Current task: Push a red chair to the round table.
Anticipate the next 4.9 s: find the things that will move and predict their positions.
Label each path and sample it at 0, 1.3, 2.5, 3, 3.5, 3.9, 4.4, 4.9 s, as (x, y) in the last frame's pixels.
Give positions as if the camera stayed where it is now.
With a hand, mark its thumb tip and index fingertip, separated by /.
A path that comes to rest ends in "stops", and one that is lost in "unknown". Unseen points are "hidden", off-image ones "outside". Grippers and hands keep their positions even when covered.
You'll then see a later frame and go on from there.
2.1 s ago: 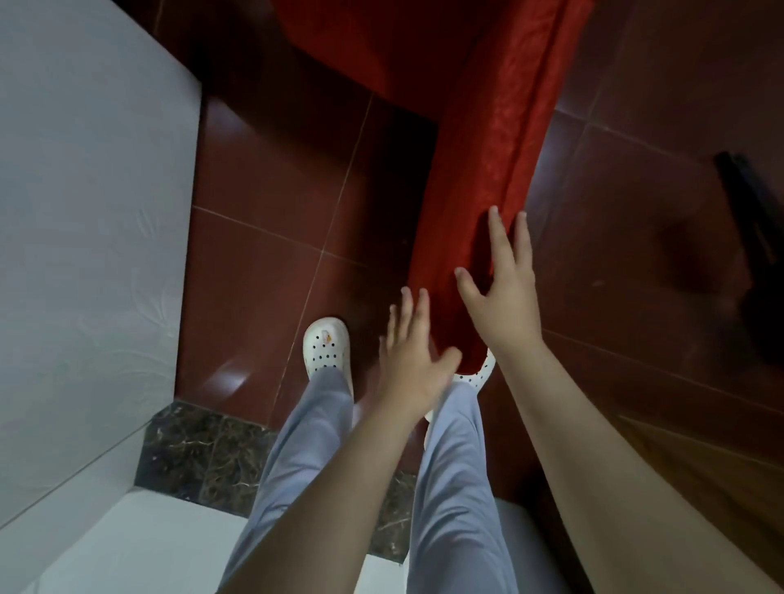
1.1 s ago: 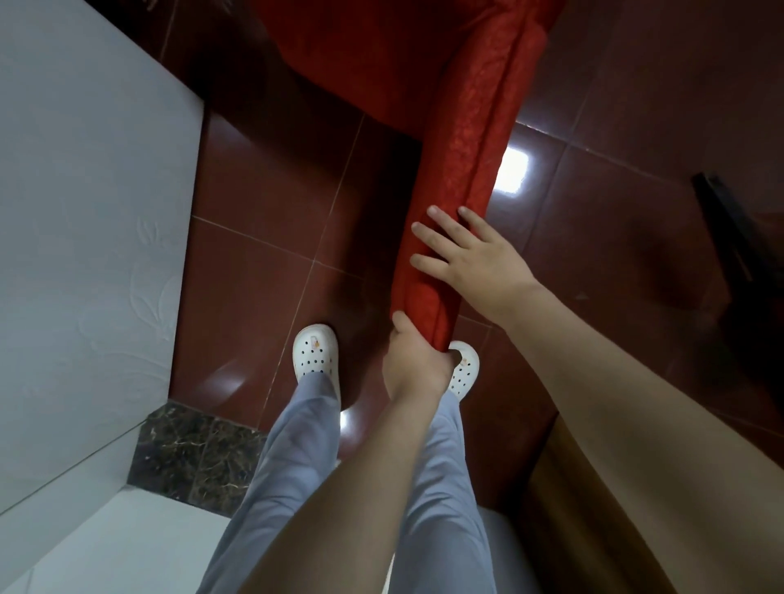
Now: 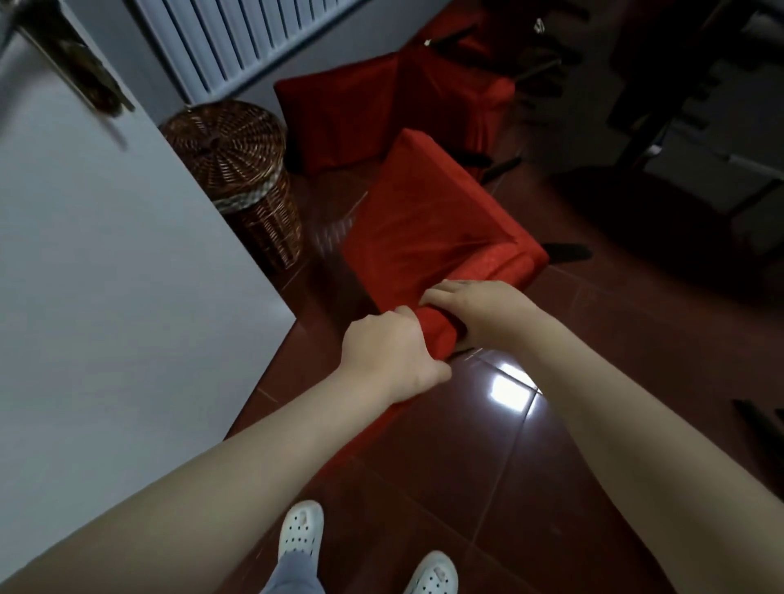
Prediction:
red covered chair: (429, 263) (463, 289) (519, 257) (542, 259) (585, 284) (631, 276) (663, 262) (681, 245)
left hand: (444, 356)/(405, 323) (457, 377)/(435, 289) (533, 346)/(524, 260) (527, 379)/(533, 280) (519, 364)/(531, 286) (559, 307)/(585, 246) (612, 278)/(644, 209) (669, 254)/(695, 189)
right hand: (442, 351)/(420, 300) (530, 338)/(490, 199) (636, 272)/(570, 212) (692, 286)/(630, 227) (740, 342)/(703, 265) (762, 338)/(765, 263) outside outside

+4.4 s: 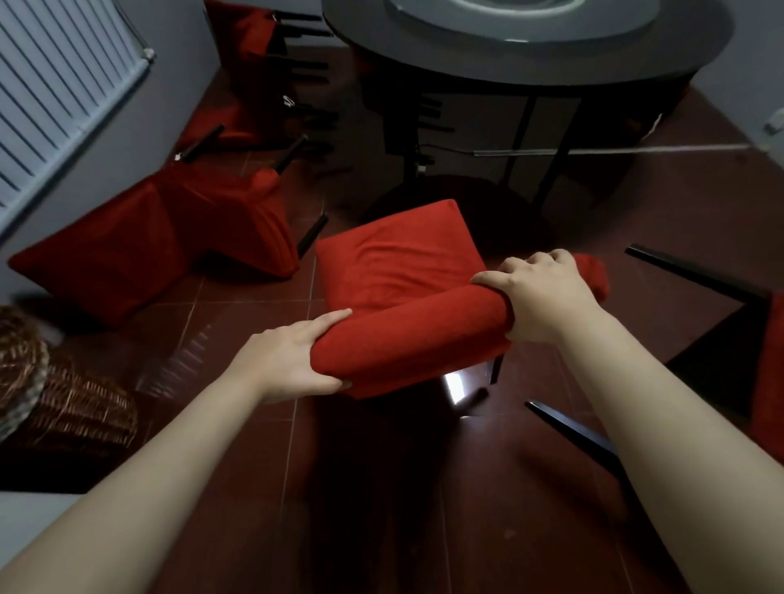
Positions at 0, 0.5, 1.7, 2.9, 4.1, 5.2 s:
red covered chair: (416, 312) (429, 280) (469, 266) (491, 241) (449, 97) (419, 37)
left hand: (352, 387)/(353, 308) (384, 342)/(382, 271) (457, 312)/(441, 260) (445, 274)/(445, 222) (426, 46)/(436, 1) outside
right hand: (497, 328)/(470, 275) (516, 294)/(486, 245) (564, 291)/(541, 241) (559, 252)/(522, 208) (499, 48)/(501, 21) outside

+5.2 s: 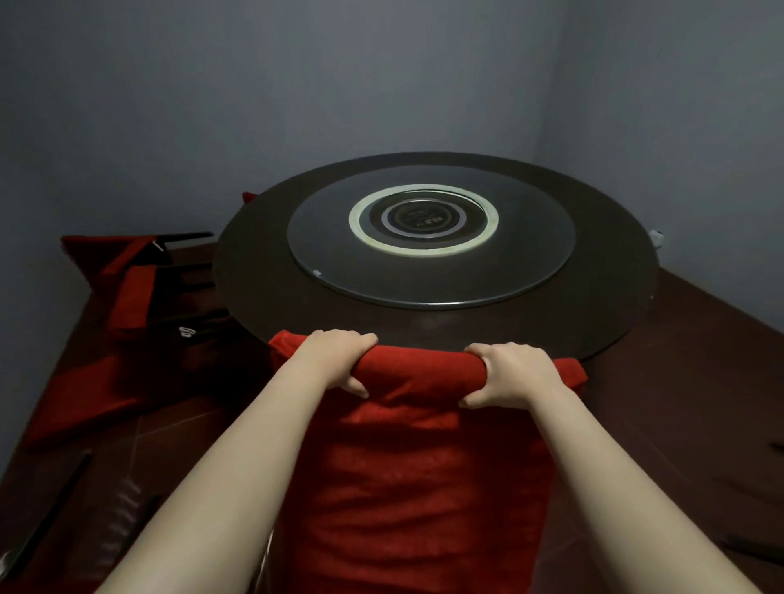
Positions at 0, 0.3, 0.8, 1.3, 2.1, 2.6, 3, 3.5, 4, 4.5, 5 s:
red covered chair: (416, 472) (390, 462) (391, 442) (396, 432) (399, 418) (407, 385) (408, 389) (404, 421) (436, 419) (442, 425) (457, 413)
left hand: (365, 396)/(366, 348) (342, 393)/(344, 347) (348, 379)/(344, 336) (349, 371)/(348, 329) (354, 359)/(353, 318) (367, 337)/(360, 299) (372, 349)/(361, 312) (366, 382)/(363, 336) (412, 415)/(398, 373) (404, 417)/(388, 372) (406, 397)/(384, 358)
right hand: (456, 403)/(460, 350) (426, 394)/(431, 343) (423, 381)/(435, 342) (424, 370)/(437, 336) (427, 356)/(437, 319) (435, 329)/(441, 292) (442, 339)/(447, 307) (442, 377)/(449, 334) (489, 373)/(484, 335) (493, 396)/(487, 353) (498, 394)/(491, 348)

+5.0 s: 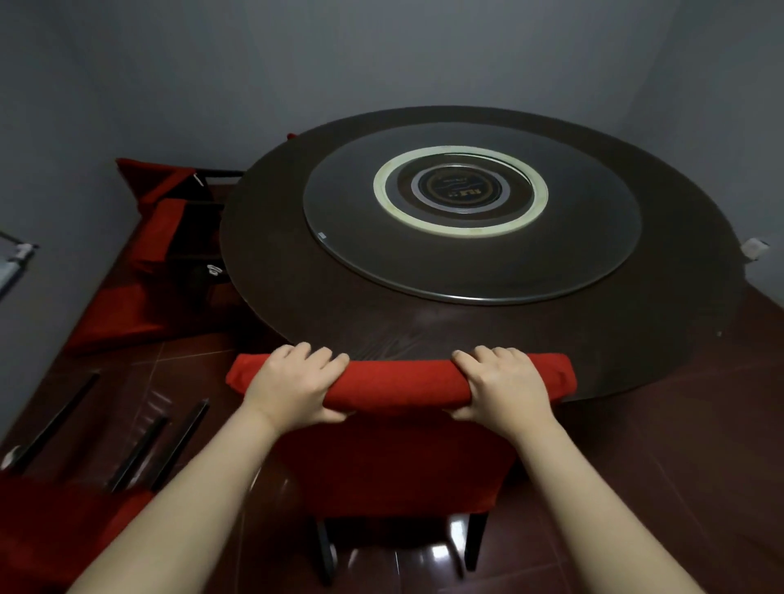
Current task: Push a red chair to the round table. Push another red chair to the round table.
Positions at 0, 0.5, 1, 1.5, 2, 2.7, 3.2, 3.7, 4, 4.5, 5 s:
red covered chair: (402, 447) (399, 460) (384, 480) (404, 462) (386, 473) (389, 480) (418, 475) (418, 475) (418, 475) (418, 475) hidden
left hand: (348, 412)/(334, 361) (344, 420)/(328, 372) (308, 504)/(303, 452) (345, 464)/(331, 412) (321, 495)/(312, 442) (306, 590)/(312, 517) (253, 507)/(287, 461) unknown
right hand: (460, 433)/(468, 374) (447, 434)/(462, 383) (423, 546)/(441, 478) (450, 477)/(470, 421) (424, 518)/(443, 463) (431, 592)/(444, 529) (380, 500)/(359, 445) unknown

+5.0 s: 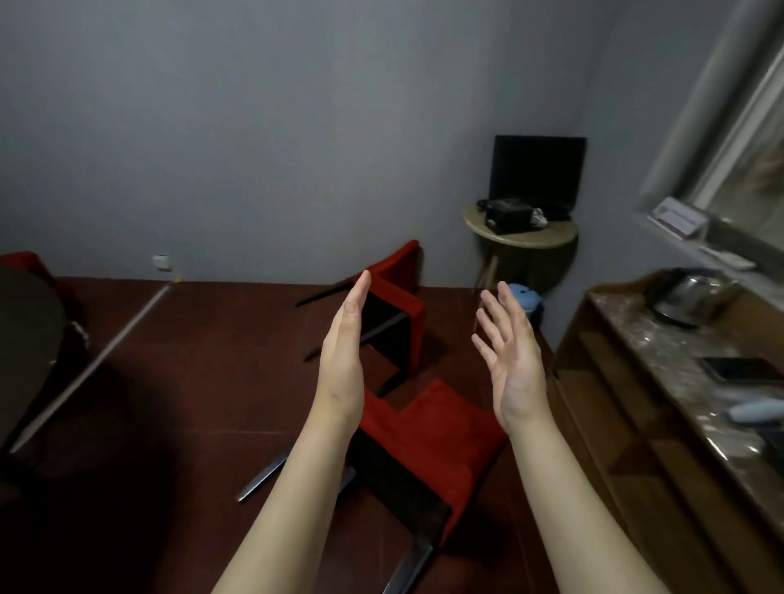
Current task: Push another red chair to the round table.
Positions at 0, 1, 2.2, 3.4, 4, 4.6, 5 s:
red covered chair: (416, 459) (416, 459) (416, 459) (431, 476) (441, 458) (440, 444) (435, 455)
left hand: (356, 297)/(371, 271) (540, 357)/(540, 347) (471, 332)/(465, 326) (465, 398)/(464, 397) (470, 381)/(468, 381) (479, 356)/(478, 353) (464, 363)/(474, 350)
right hand: (515, 307)/(496, 281) (673, 387)/(646, 370) (491, 336)/(493, 331) (474, 404)/(477, 407) (481, 387)/(483, 391) (479, 373)/(490, 373) (477, 368)/(490, 367)

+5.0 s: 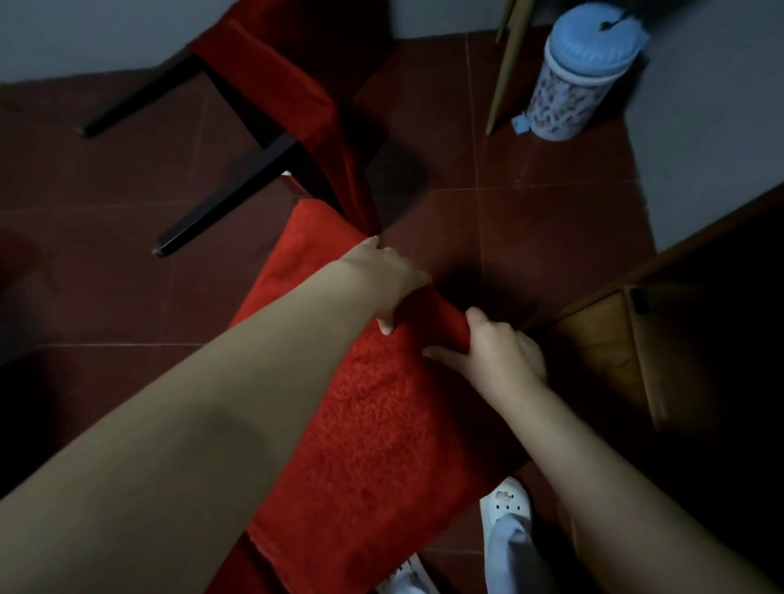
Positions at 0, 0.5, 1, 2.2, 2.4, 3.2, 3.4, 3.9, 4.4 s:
red covered chair: (349, 459) (247, 546) outside outside outside outside outside outside outside
left hand: (387, 329)/(431, 274) (281, 395)/(338, 307) outside outside outside unknown
right hand: (420, 347)/(467, 326) (313, 436)/(384, 379) outside/(223, 512) unknown

